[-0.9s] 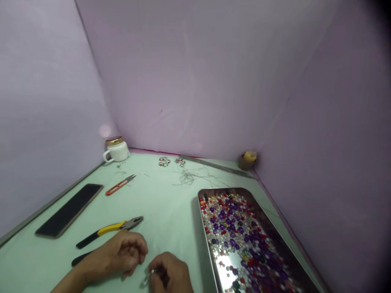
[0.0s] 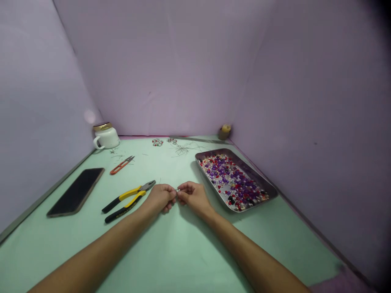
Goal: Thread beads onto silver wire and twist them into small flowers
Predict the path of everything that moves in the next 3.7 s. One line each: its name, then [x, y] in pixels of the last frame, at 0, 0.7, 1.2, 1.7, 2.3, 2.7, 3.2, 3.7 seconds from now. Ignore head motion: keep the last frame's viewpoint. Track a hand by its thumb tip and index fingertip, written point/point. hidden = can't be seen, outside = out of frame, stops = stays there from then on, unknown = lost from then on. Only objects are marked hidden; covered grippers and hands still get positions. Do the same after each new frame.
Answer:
right hand: [177, 193]/[178, 189] [175, 192]/[177, 188] [176, 190]/[177, 188] [176, 190]/[178, 192] [182, 185]/[182, 186] [179, 187]/[180, 187] [177, 189]/[176, 191] [176, 191]/[177, 192]

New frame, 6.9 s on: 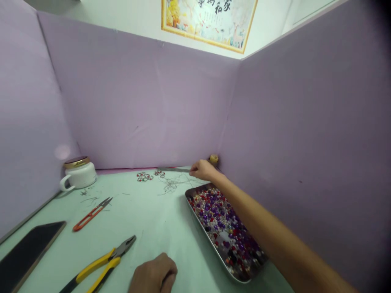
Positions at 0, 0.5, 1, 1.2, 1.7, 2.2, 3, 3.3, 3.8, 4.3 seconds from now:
strand of silver wire: [187, 174] [178, 170] [180, 168] [181, 166] [184, 165] [203, 151] [151, 258] [149, 278] outside [201, 286]
right hand: [192, 174]/[191, 175] [179, 172]/[181, 174] [183, 168]/[183, 169] [183, 166]/[183, 169] [190, 164]/[190, 166] [206, 147]/[205, 150] [165, 263]/[167, 268] outside [168, 269]/[167, 278] [179, 246]/[180, 263]

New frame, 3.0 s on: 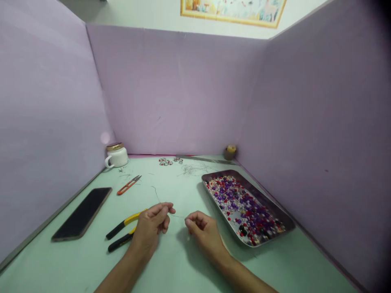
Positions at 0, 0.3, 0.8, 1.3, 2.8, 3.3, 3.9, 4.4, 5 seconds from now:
yellow and black pliers: [128, 229] [128, 229] [128, 229] [142, 217] [174, 232] [176, 234] [176, 234] [148, 209] [176, 236]
strand of silver wire: [175, 215] [174, 227] [194, 245] [214, 240] [212, 235] [211, 238] [208, 238] [204, 234] [220, 244]
left hand: [170, 206]/[173, 204] [170, 207]/[172, 207] [199, 233]/[199, 252] [133, 233]/[139, 223] [169, 256]/[182, 232] [173, 250]/[180, 233] [171, 264]/[182, 248] [153, 231]/[157, 214] [163, 268]/[182, 237]
right hand: [186, 220]/[187, 225] [182, 247]/[184, 249] [188, 222]/[187, 230] [197, 210]/[197, 223] [200, 207]/[202, 215] [198, 207]/[199, 213] [196, 210]/[195, 217] [195, 215]/[198, 223] [200, 212]/[197, 217]

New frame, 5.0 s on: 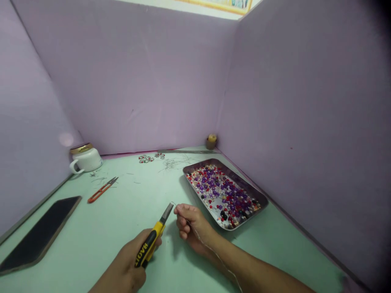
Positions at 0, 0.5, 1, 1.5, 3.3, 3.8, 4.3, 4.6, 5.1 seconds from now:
yellow and black pliers: [153, 238] [154, 237] [153, 237] hidden [149, 237] [150, 239] [152, 240] [151, 240] [141, 232]
strand of silver wire: [199, 237] [201, 239] [200, 234] [187, 231] [183, 226] [192, 234] [196, 235] [196, 231] [177, 226]
left hand: [138, 278]/[160, 237] [138, 268]/[160, 231] [142, 266]/[156, 251] unknown
right hand: [177, 207]/[176, 213] [176, 209]/[175, 215] [177, 212]/[176, 218] [175, 208]/[178, 216] [174, 218]/[173, 225] [176, 208]/[175, 214] [175, 214]/[172, 218] [175, 215]/[174, 218] [171, 217]/[172, 224]

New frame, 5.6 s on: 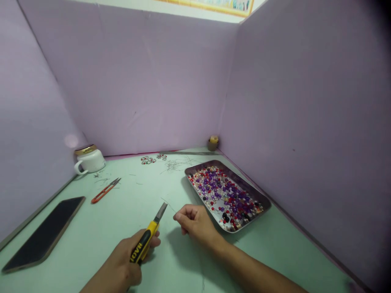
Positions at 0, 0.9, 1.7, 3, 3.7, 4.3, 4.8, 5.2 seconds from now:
yellow and black pliers: [148, 234] [144, 232] [153, 240] [151, 237] stops
left hand: [133, 277]/[157, 243] [137, 268]/[150, 253] [138, 280]/[162, 250] [140, 275]/[160, 246] [134, 277]/[152, 259] [137, 275]/[158, 251] [137, 276]/[153, 261] [136, 275]/[155, 253]

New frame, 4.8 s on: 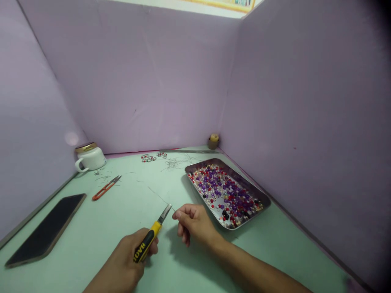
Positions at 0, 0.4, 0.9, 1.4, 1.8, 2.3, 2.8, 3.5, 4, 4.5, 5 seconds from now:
yellow and black pliers: [152, 234] [151, 234] [152, 236] [150, 232] [154, 236] [150, 234] [152, 236] [149, 233] [138, 251] [144, 240] [149, 232]
strand of silver wire: [175, 212] [176, 211] [175, 212] [175, 210] [175, 212] [174, 211] [175, 211] [173, 210] [169, 234] [184, 206] [178, 205]
left hand: [138, 271]/[153, 257] [136, 271]/[155, 250] [134, 273]/[153, 256] [134, 272]/[156, 247] [136, 274]/[156, 253] [137, 273]/[154, 254] [133, 278]/[156, 254] [134, 270]/[151, 254] [135, 275]/[129, 275] unknown
right hand: [172, 212]/[174, 219] [174, 211]/[175, 218] [174, 214]/[174, 220] [175, 212]/[174, 218] [173, 213]/[174, 219] [172, 211]/[174, 219] [174, 213]/[174, 219] [175, 214]/[175, 221] [184, 205]/[177, 197] [184, 207]/[182, 212] [178, 206]/[180, 209]

